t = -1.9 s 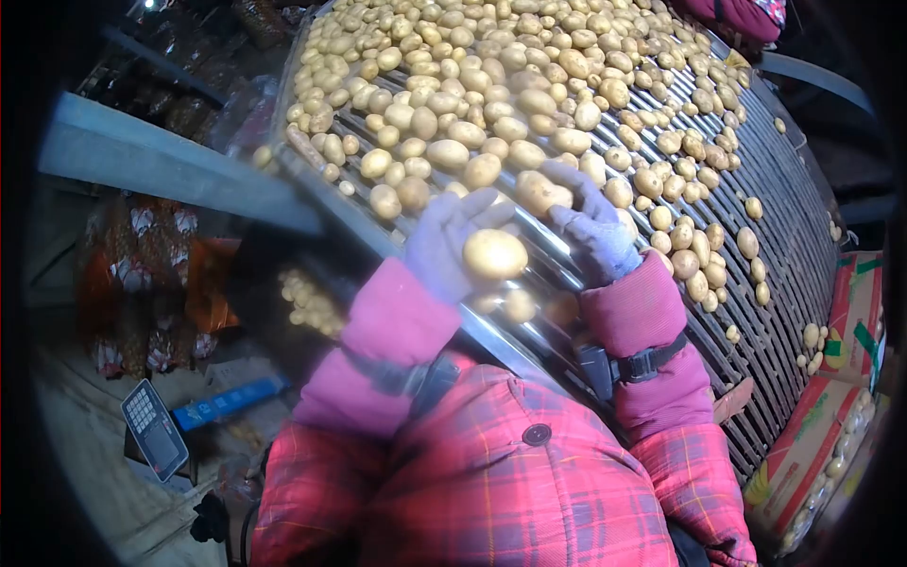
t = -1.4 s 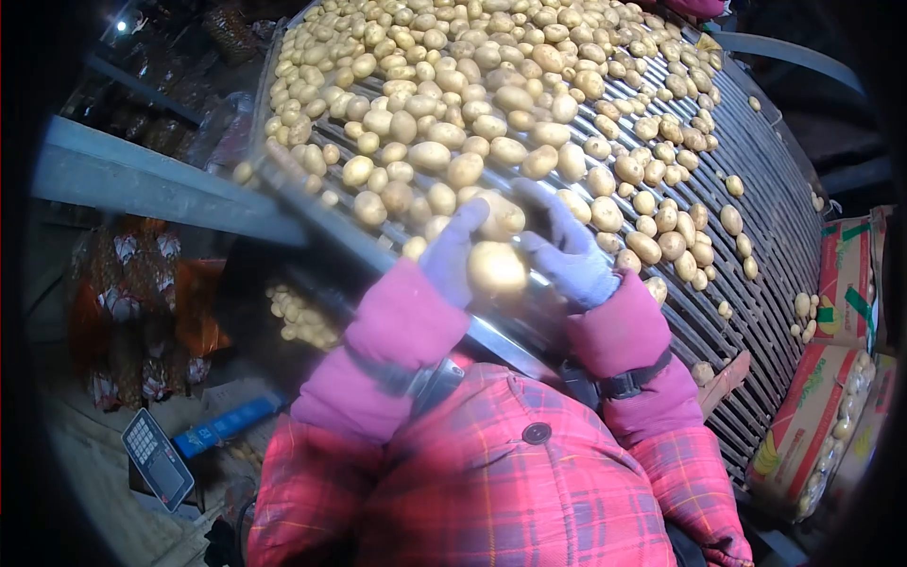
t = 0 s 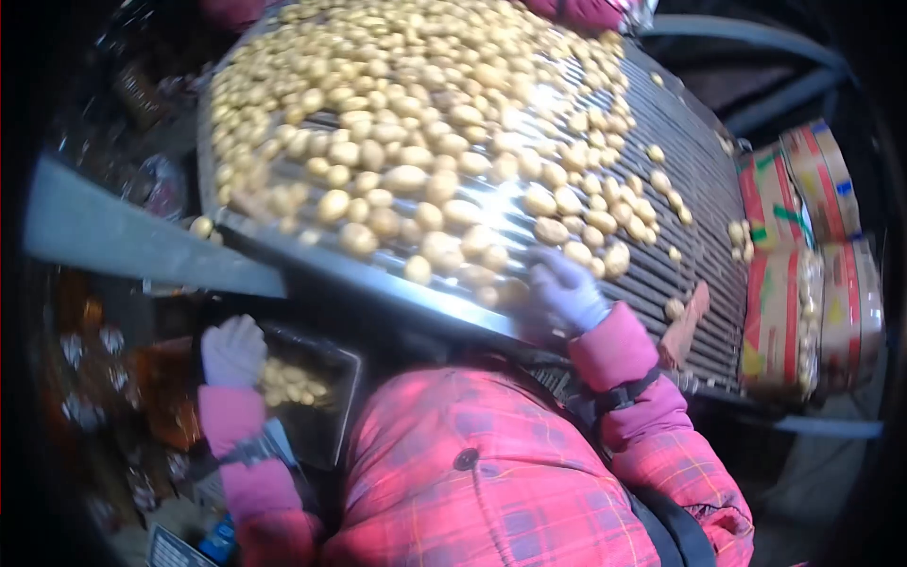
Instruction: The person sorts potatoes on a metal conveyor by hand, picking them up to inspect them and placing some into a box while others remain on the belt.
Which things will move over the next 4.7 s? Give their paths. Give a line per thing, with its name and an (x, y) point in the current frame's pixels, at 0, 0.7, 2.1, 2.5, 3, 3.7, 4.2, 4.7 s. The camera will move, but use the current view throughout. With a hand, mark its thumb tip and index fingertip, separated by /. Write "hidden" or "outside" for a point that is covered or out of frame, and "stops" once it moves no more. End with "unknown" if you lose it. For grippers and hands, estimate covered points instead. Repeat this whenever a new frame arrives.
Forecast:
long oval yellow potato: hidden hidden hidden hidden hidden (530, 237) (479, 247) (456, 262)
left hand: (215, 321)/(232, 311) (502, 295)/(499, 264) (457, 253)/(451, 222) (456, 250)/(450, 222) (458, 244)/(454, 220) (523, 233)/(527, 218) (500, 258)/(495, 235) (445, 244)/(449, 245)
right hand: (537, 279)/(534, 258) (600, 223)/(607, 204) (593, 253)/(597, 229) (611, 276)/(611, 260) (600, 274)/(606, 233) (605, 235)/(603, 213) (600, 180)/(600, 156) (652, 179)/(660, 164)

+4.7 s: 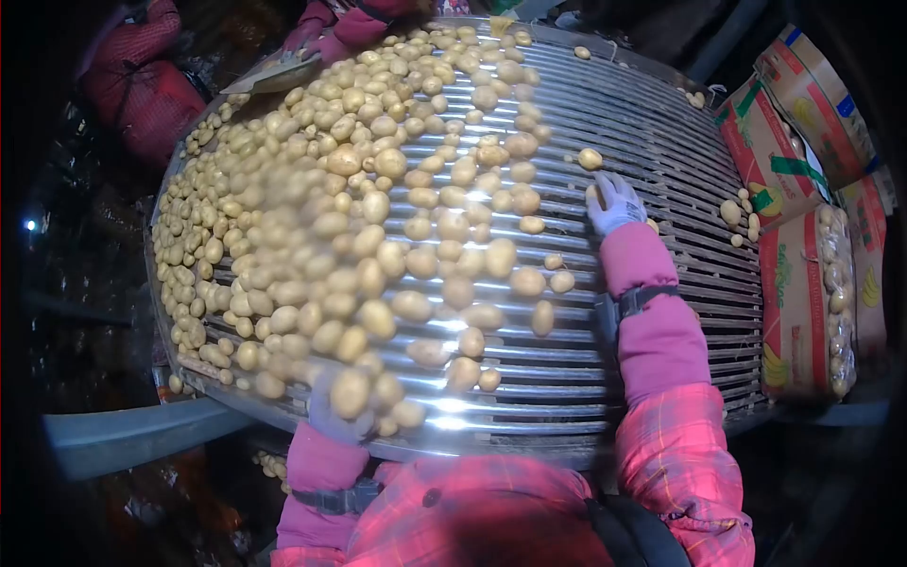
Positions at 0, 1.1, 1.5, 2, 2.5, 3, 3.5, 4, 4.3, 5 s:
long oval yellow potato: (350, 393) (267, 350) (283, 336) (245, 335) (241, 384) (263, 436) (280, 458) (253, 447) (248, 453) (221, 443)
round golden potato: hidden hidden hidden (266, 355) (258, 404) (290, 455) (306, 484) (280, 473) (272, 479) (246, 466)
left hand: (328, 385)/(346, 372) (242, 343)/(276, 326) (257, 328)/(292, 315) (229, 331)/(256, 306) (228, 367)/(241, 353) (238, 439)/(269, 409) (254, 462)/(280, 434) (231, 452)/(257, 425) (227, 453)/(251, 431) (203, 442)/(220, 418)
right hand: (585, 204)/(593, 177) (364, 260)/(354, 251) (371, 174)/(382, 144) (283, 198)/(291, 178) (248, 299)/(235, 275) (286, 363)/(260, 343) (306, 382)/(286, 360) (240, 333)/(233, 318) (243, 313)/(231, 295) (202, 411)/(206, 401)

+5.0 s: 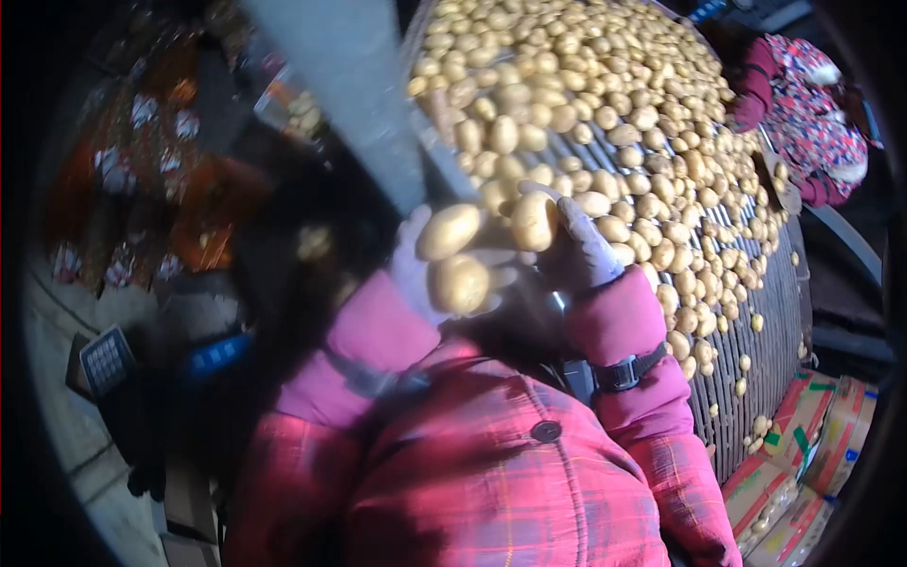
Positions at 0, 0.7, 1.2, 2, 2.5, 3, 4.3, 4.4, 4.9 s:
long oval yellow potato: (449, 231) (235, 289) hidden hidden hidden hidden hidden hidden hidden
round golden potato: (459, 283) (257, 300) hidden hidden hidden hidden hidden hidden hidden
oval yellow potato: hidden hidden hidden (619, 256) (619, 256) (638, 243) hidden hidden hidden
left hand: (416, 203)/(488, 212) (213, 289)/(234, 280) (295, 229)/(313, 243) (559, 239)/(571, 202) (617, 276)/(638, 241) (635, 262)/(639, 234) (276, 286)/(308, 273) (273, 292)/(299, 286) (508, 149)/(503, 135)
right hand: (557, 210)/(527, 190) (434, 260)/(421, 250) (493, 322)/(474, 303) (588, 297)/(588, 259) (668, 302)/(664, 285) (663, 303)/(669, 277) (340, 293)/(334, 275) (367, 298)/(357, 286) (551, 214)/(550, 183)

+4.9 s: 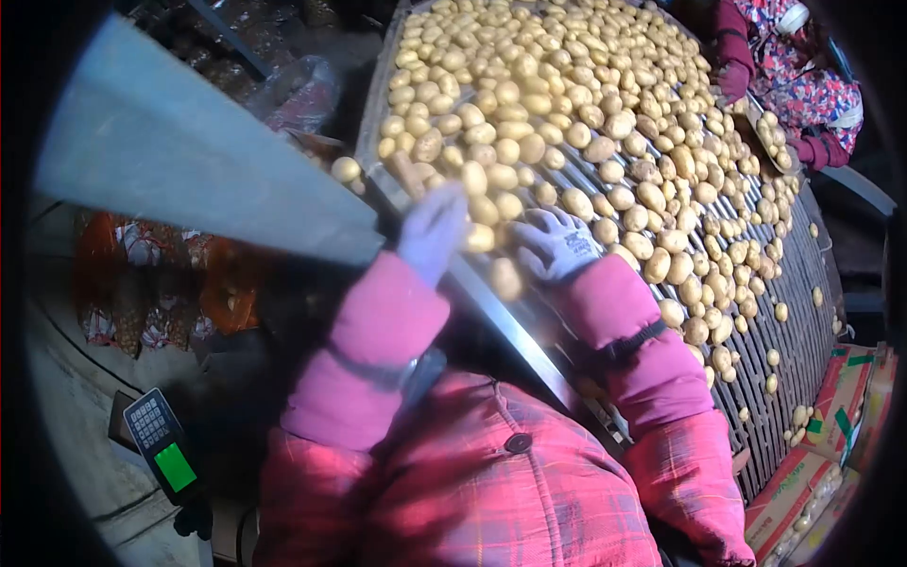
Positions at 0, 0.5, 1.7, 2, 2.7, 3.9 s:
smooth yellow potato: hidden hidden hidden hidden (461, 221) (474, 261)
left hand: (458, 206)/(457, 189) (520, 197)/(494, 172) (344, 316)/(355, 310) (425, 278)/(439, 263) (433, 199)/(463, 195) (428, 226)/(473, 216)
right hand: (524, 255)/(519, 223) (637, 256)/(633, 236) (492, 160)/(491, 138) (499, 202)/(487, 178) (461, 128)/(460, 124) (488, 113)/(481, 95)

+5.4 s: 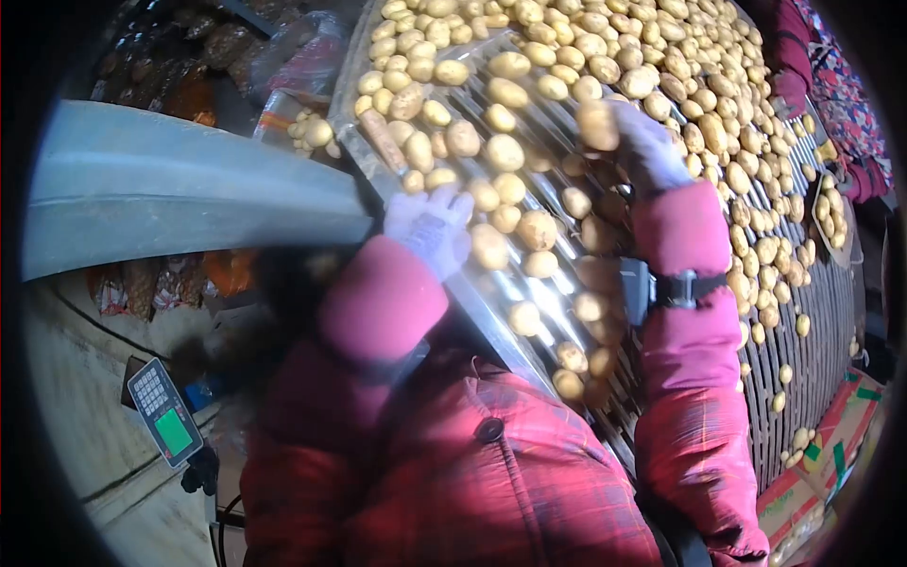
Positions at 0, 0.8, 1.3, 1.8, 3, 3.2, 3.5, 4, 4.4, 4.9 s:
long pale potato: hidden hidden hidden hidden hidden hidden hidden (623, 279) (580, 285) (571, 287)
oval pale potato: hidden hidden hidden hidden hidden hidden hidden (647, 244) (597, 246) (607, 275)
plump yellow potato: hidden hidden hidden hidden (691, 226) (691, 226) (690, 222) (680, 270) (633, 271) (619, 248)
left hand: (462, 230)/(462, 205) (525, 267)/(507, 236) (346, 280)/(408, 262) (294, 298)/(309, 285) (650, 277)/(654, 244) (656, 262)/(668, 215) (652, 233)/(654, 197) (632, 209)/(666, 222) (579, 206)/(627, 217) (585, 218)/(619, 234)
right hand: (617, 108)/(593, 111) (641, 281)/(633, 254) (455, 279)/(435, 243) (466, 328)/(460, 301) (679, 276)/(695, 242) (675, 278)/(693, 243) (676, 272)/(695, 240) (742, 274)/(722, 236) (657, 243)/(666, 223) (661, 243)/(659, 217)

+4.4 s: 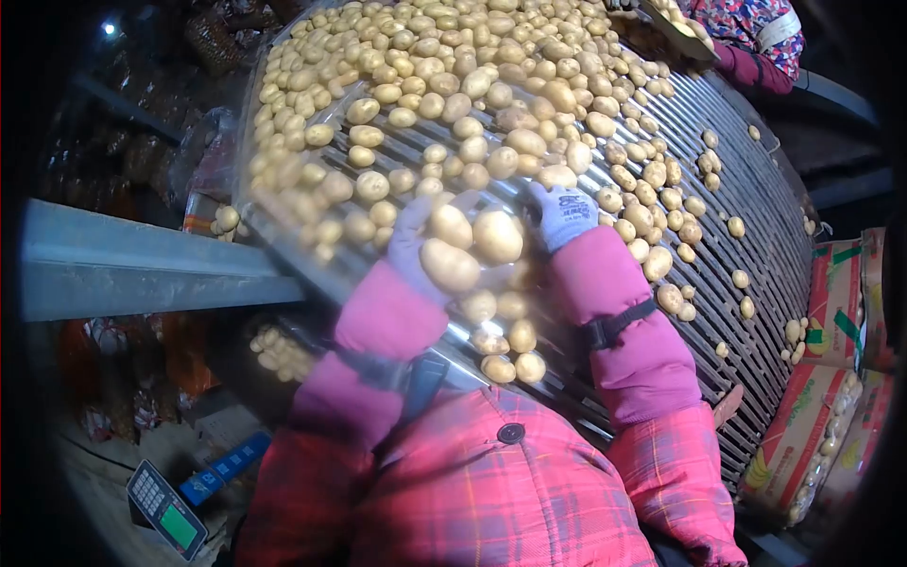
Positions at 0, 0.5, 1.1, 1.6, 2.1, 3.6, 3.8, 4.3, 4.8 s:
long pale potato: (449, 265) (448, 273) (445, 277) (443, 266) (301, 405) hidden hidden hidden hidden
oval pale potato: (451, 227) (478, 251) (463, 249) (456, 239) (302, 378) hidden hidden hidden hidden
plump yellow potato: (497, 237) (481, 224) (463, 210) (454, 202) (290, 347) hidden hidden hidden hidden
large yellow potato: hidden hidden hidden hidden hidden (528, 140) (528, 140) (475, 159) (394, 194)
small yellow potato: hidden hidden hidden hidden hidden (527, 160) (527, 160) (470, 190) (384, 240)
left hand: (417, 198)/(473, 193) (432, 208)/(481, 213) (436, 209)/(468, 221) (431, 194)/(471, 206) (267, 356)/(301, 340) (467, 159)/(461, 125) (513, 172)/(504, 139) (525, 164)/(527, 135) (378, 203)/(401, 192)
right hand: (529, 209)/(534, 189) (513, 201)/(512, 183) (568, 150)/(578, 140) (538, 194)/(547, 160) (489, 231)/(467, 232) (663, 280)/(672, 269) stops

